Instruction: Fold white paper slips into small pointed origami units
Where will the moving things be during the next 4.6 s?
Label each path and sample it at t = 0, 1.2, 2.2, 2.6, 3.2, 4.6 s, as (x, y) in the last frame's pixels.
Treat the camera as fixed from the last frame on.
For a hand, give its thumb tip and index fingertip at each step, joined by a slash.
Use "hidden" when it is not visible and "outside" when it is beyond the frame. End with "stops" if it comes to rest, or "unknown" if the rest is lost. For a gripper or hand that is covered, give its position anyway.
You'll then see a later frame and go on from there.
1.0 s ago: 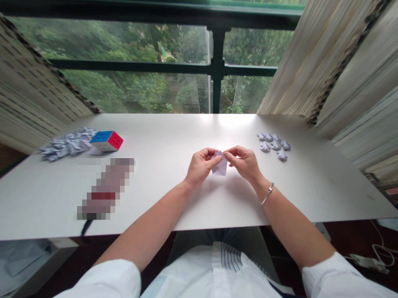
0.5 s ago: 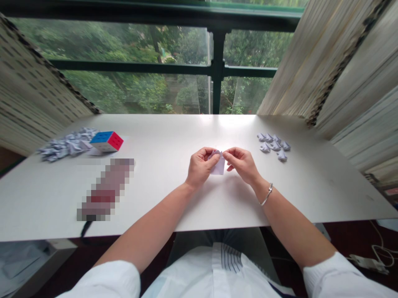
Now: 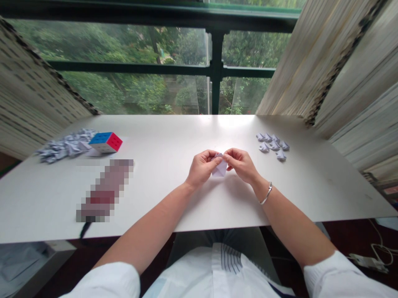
white folded paper slip: (220, 166) (219, 165) (221, 155) (215, 155) (214, 155) (220, 159)
left hand: (224, 159)/(221, 157) (221, 157)/(216, 157) (218, 154)/(214, 153) (217, 153)/(216, 150) (216, 151)/(214, 149) (222, 158)/(219, 153)
right hand: (222, 155)/(224, 160) (222, 153)/(223, 160) (225, 152)/(230, 152) (222, 160)/(220, 160) (222, 161)/(219, 157) (222, 155)/(226, 156)

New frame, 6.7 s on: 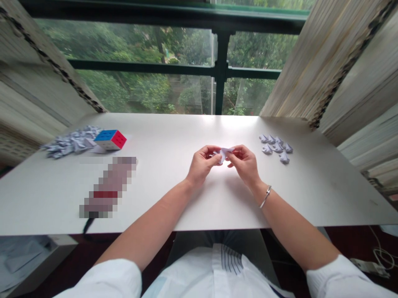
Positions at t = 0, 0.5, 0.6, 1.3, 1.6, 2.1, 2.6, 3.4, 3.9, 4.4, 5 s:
white folded paper slip: (224, 154) (218, 156) (218, 156) (218, 160) (218, 159) (220, 161) stops
right hand: (226, 154)/(229, 153) (225, 162)/(218, 161) (225, 162)/(218, 161) (222, 158)/(222, 161) (222, 158)/(223, 161) (224, 157)/(222, 161) (223, 160)/(222, 162) (221, 160)/(222, 163) (220, 163)/(223, 165) (220, 161)/(223, 165) (223, 159)/(225, 162)

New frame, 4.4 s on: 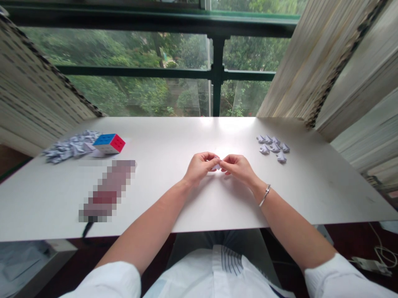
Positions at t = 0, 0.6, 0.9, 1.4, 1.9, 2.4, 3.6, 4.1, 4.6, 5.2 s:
white folded paper slip: (218, 166) (219, 164) (218, 167) (218, 161) (219, 155) (220, 157) (223, 154) (223, 158) (224, 160) (223, 161)
left hand: (222, 159)/(220, 160) (222, 158)/(218, 160) (223, 161)/(220, 162) (220, 157)/(217, 154) (218, 157)/(216, 151) (220, 157)/(217, 152) (221, 158)/(217, 154) (222, 159)/(220, 159) stops
right hand: (217, 162)/(221, 166) (221, 160)/(223, 164) (219, 162)/(222, 165) (222, 159)/(222, 157) (223, 158)/(223, 151) (222, 157)/(222, 153) (228, 151)/(228, 154) (225, 155)/(227, 156) (224, 156)/(225, 157) (224, 158)/(222, 156)

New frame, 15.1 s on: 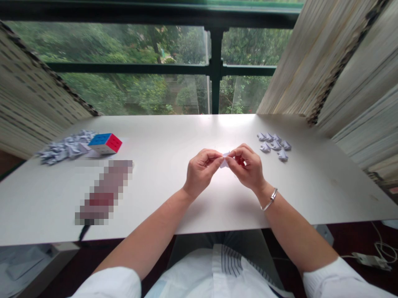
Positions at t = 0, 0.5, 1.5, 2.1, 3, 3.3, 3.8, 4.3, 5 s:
left hand: (223, 161)/(222, 159) (226, 162)/(221, 160) (222, 157)/(218, 155) (220, 156)/(218, 148) (223, 158)/(219, 155) (224, 159)/(219, 154) (221, 158)/(219, 152) (219, 161)/(219, 153) (215, 161)/(216, 158)
right hand: (227, 159)/(229, 159) (225, 158)/(229, 160) (229, 151)/(228, 149) (229, 157)/(226, 157) (222, 157)/(226, 164) (222, 156)/(226, 165) (225, 153)/(226, 160) (221, 165)/(225, 163) (222, 161)/(224, 160)

